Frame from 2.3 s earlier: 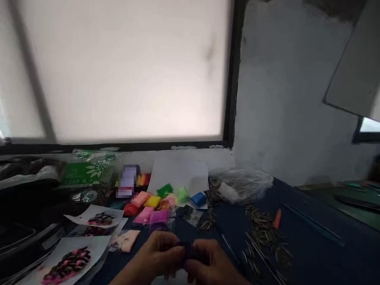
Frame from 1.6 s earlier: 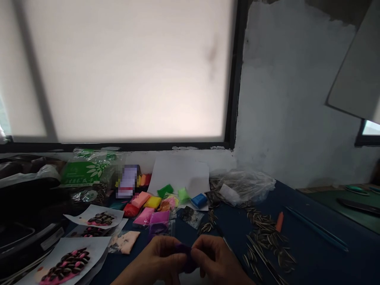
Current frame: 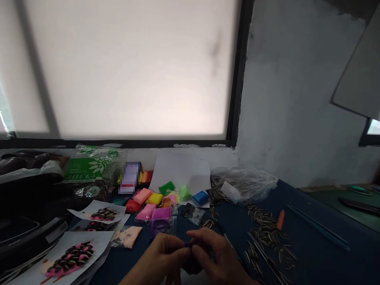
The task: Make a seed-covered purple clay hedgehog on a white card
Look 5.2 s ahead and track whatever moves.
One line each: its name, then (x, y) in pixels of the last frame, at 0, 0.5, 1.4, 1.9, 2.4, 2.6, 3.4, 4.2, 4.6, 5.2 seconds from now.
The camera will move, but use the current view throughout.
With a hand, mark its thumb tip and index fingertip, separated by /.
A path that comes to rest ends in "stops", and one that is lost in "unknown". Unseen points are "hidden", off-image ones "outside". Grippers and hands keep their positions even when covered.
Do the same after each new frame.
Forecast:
flat piece of purple clay: (192, 259) (191, 254) (200, 251) (196, 250) (184, 248) (182, 245) (184, 243) (183, 242) (182, 243) (180, 253)
left hand: (199, 249)/(193, 268) (192, 237)/(189, 255) (193, 270)/(202, 275) (198, 256)/(194, 268) (182, 235)/(179, 240) (182, 241)/(182, 237) (191, 239)/(188, 250) (185, 229)/(182, 243) (184, 229)/(180, 244) (188, 234)/(178, 250)
right hand: (192, 247)/(184, 238) (191, 244)/(188, 247) (192, 242)/(196, 251) (193, 232)/(192, 250) (186, 230)/(190, 239) (185, 240)/(189, 244) (189, 236)/(186, 239) (189, 238)/(184, 241) (189, 241)/(186, 247) (182, 254)/(199, 263)

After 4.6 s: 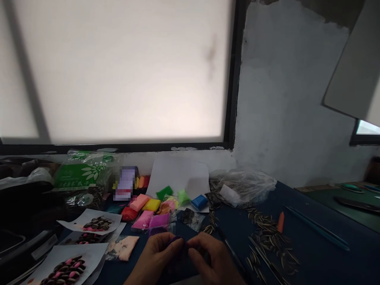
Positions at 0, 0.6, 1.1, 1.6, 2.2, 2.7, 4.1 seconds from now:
flat piece of purple clay: (182, 252) (179, 263) (183, 255) (187, 259) (189, 258) (192, 259) (198, 260)
left hand: (183, 237)/(180, 253) (187, 242)/(178, 260) (192, 267)/(185, 260) (192, 271)/(184, 259) (192, 268)/(190, 262) (193, 263)/(186, 259) (199, 266)/(194, 283)
right hand: (189, 249)/(186, 255) (182, 264)/(199, 273) (188, 245)/(196, 262) (189, 248)/(187, 256) (190, 248)/(183, 244) (191, 245)/(190, 250) (186, 260)/(191, 267)

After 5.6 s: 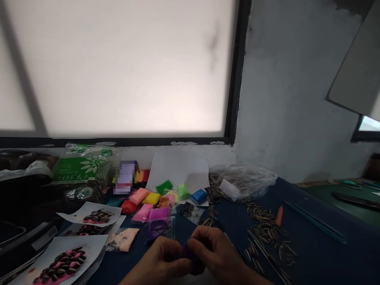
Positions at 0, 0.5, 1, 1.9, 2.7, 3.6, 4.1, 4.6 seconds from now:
flat piece of purple clay: (193, 256) (194, 260) (195, 263) (192, 267) (196, 274) (197, 262) (196, 256) (192, 255)
white card with hedgehog outline: (194, 279) hidden hidden hidden outside outside (186, 277) (200, 275)
left hand: (196, 263)/(192, 277) (199, 271)/(200, 283) (200, 256)/(197, 274) (196, 257)/(182, 264) (167, 274)/(174, 264) (159, 272)/(165, 272) (157, 252)/(165, 256) (195, 263)/(192, 258)
right hand: (185, 241)/(191, 254) (185, 254)/(191, 260) (185, 238)/(192, 253) (189, 249)/(193, 259) (195, 263)/(197, 262) (195, 249)/(198, 252) (194, 245)/(197, 250) (193, 250)/(191, 253)

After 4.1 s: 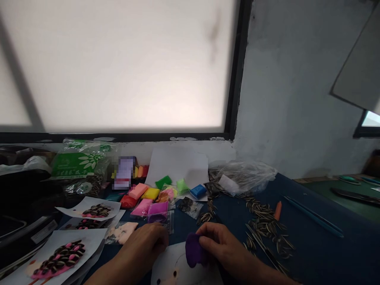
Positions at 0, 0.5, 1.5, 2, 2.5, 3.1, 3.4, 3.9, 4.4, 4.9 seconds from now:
flat piece of purple clay: (194, 249) (190, 249) (188, 252) (190, 247) (190, 247) (192, 245) (190, 242) (189, 245) (184, 254) (183, 247)
left hand: (156, 245)/(164, 249) (193, 256)/(190, 251) (191, 233)/(187, 252) (196, 247)/(193, 249) (196, 244)/(194, 248) (197, 257)/(188, 248) (196, 239)/(189, 243) (194, 242)/(192, 237) (194, 235)/(188, 252) (193, 234)/(188, 242)
right hand: (192, 239)/(195, 244) (190, 245)/(189, 246) (191, 237)/(183, 236) (190, 241)/(183, 235) (193, 238)/(189, 238) (194, 231)/(189, 225) (186, 248)/(192, 248) (187, 263)/(190, 269) (185, 252)/(194, 257) (194, 242)/(186, 226)

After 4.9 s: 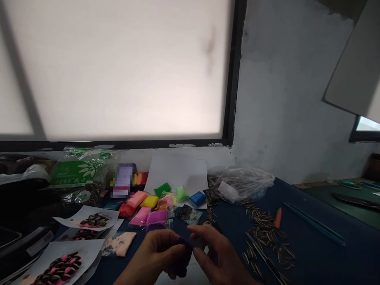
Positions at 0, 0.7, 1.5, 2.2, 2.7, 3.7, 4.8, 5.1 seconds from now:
flat piece of purple clay: (182, 256) (183, 258) (183, 252) (182, 252) (181, 256) (175, 248) (181, 263) (184, 268)
left hand: (192, 243)/(187, 251) (194, 246)/(191, 251) (186, 233)/(183, 244) (190, 244)/(184, 249) (188, 243)/(186, 249) (187, 243)/(181, 241) (188, 241)/(184, 248) (191, 246)/(185, 256)
right hand: (193, 251)/(184, 234) (188, 248)/(194, 258) (189, 257)/(181, 226) (193, 250)/(185, 238) (192, 256)/(180, 235) (192, 251)/(179, 240) (188, 253)/(189, 259) (187, 254)/(190, 262)

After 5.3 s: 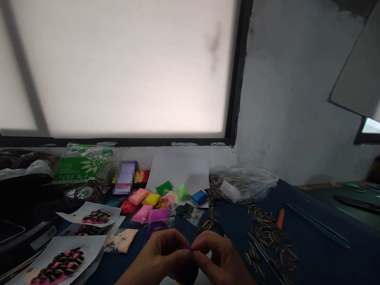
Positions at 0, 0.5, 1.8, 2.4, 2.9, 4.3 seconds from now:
left hand: (195, 251)/(188, 253) (198, 265)/(197, 257) (195, 260)/(190, 251) (195, 255)/(188, 260) (194, 256)/(188, 262) (194, 244)/(189, 256)
right hand: (191, 250)/(191, 257) (192, 251)/(196, 259) (195, 250)/(191, 253) (194, 255)/(182, 247) (194, 256)/(178, 256) (190, 256)/(190, 259)

